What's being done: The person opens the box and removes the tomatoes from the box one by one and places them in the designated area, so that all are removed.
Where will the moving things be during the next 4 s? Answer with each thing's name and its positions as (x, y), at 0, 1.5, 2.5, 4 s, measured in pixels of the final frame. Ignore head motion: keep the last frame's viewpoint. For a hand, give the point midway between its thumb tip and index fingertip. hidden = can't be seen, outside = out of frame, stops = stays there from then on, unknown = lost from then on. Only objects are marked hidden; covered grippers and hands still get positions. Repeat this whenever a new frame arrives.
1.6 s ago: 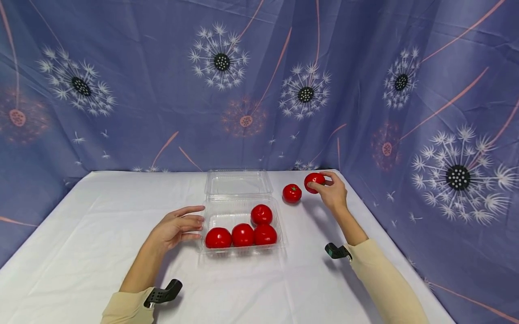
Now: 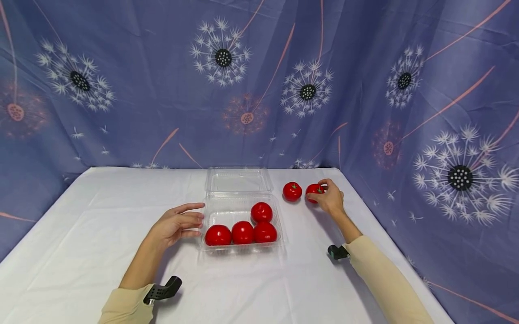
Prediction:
right hand: (315, 190) (313, 189) (304, 182) (260, 206)

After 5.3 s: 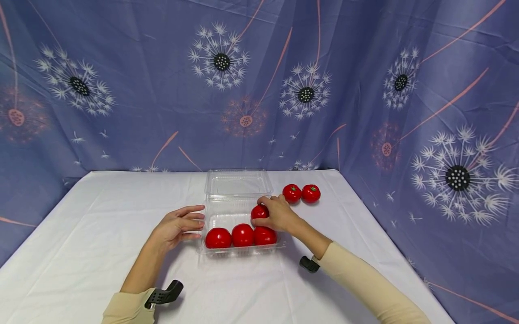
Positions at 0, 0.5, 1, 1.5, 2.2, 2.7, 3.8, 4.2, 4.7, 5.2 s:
red tomato: (260, 215) (259, 215) (259, 215) (258, 213) (272, 199) (287, 199) (314, 194) (322, 196) (321, 197) (313, 198)
right hand: (255, 215) (253, 217) (252, 217) (251, 212) (267, 195) (283, 196) (315, 192) (322, 195) (318, 198) (310, 197)

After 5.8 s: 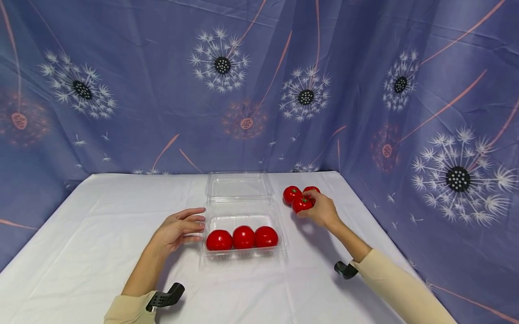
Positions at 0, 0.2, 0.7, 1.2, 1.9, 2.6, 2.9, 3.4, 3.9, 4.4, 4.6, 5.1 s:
right hand: (302, 205) (301, 207) (300, 210) (300, 214) (298, 214) (293, 203) (281, 201) (252, 210) (227, 225) (216, 238) stops

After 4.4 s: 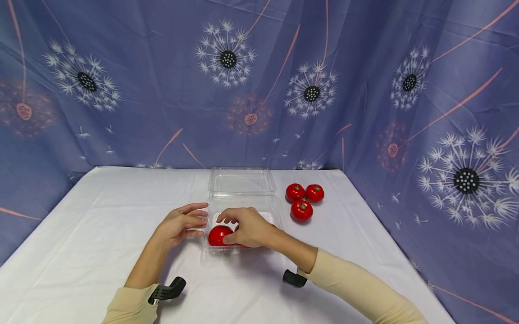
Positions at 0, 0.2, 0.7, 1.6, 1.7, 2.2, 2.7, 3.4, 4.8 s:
red tomato: (220, 236) (220, 236) (220, 234) (221, 231) (221, 231) (221, 231) (220, 226) (224, 212) (292, 189)
right hand: (219, 234) (218, 237) (217, 235) (218, 232) (219, 232) (216, 233) (216, 230) (218, 215) (289, 189)

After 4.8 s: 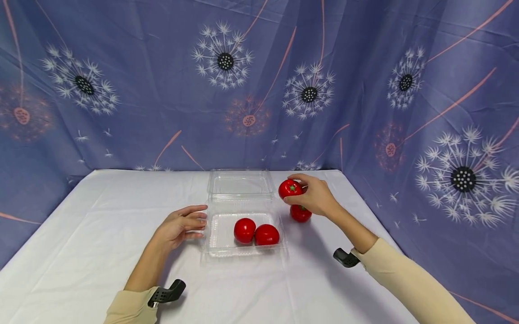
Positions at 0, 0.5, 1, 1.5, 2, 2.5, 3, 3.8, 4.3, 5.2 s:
red tomato: (290, 190) (316, 195) (326, 202) (324, 208) (322, 209) stops
right hand: (287, 189) (314, 194) (324, 201) (322, 205) (320, 208) (320, 208) (320, 209) (314, 197) (291, 197) (251, 221)

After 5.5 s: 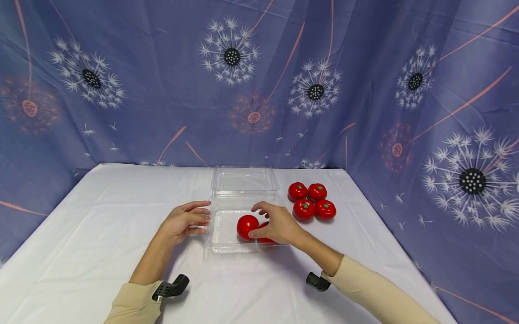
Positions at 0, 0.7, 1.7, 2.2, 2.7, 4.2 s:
red tomato: (247, 227) (245, 227) (238, 226) (241, 218) (254, 203) (311, 225)
right hand: (250, 226) (245, 229) (233, 229) (234, 220) (248, 202) (307, 227)

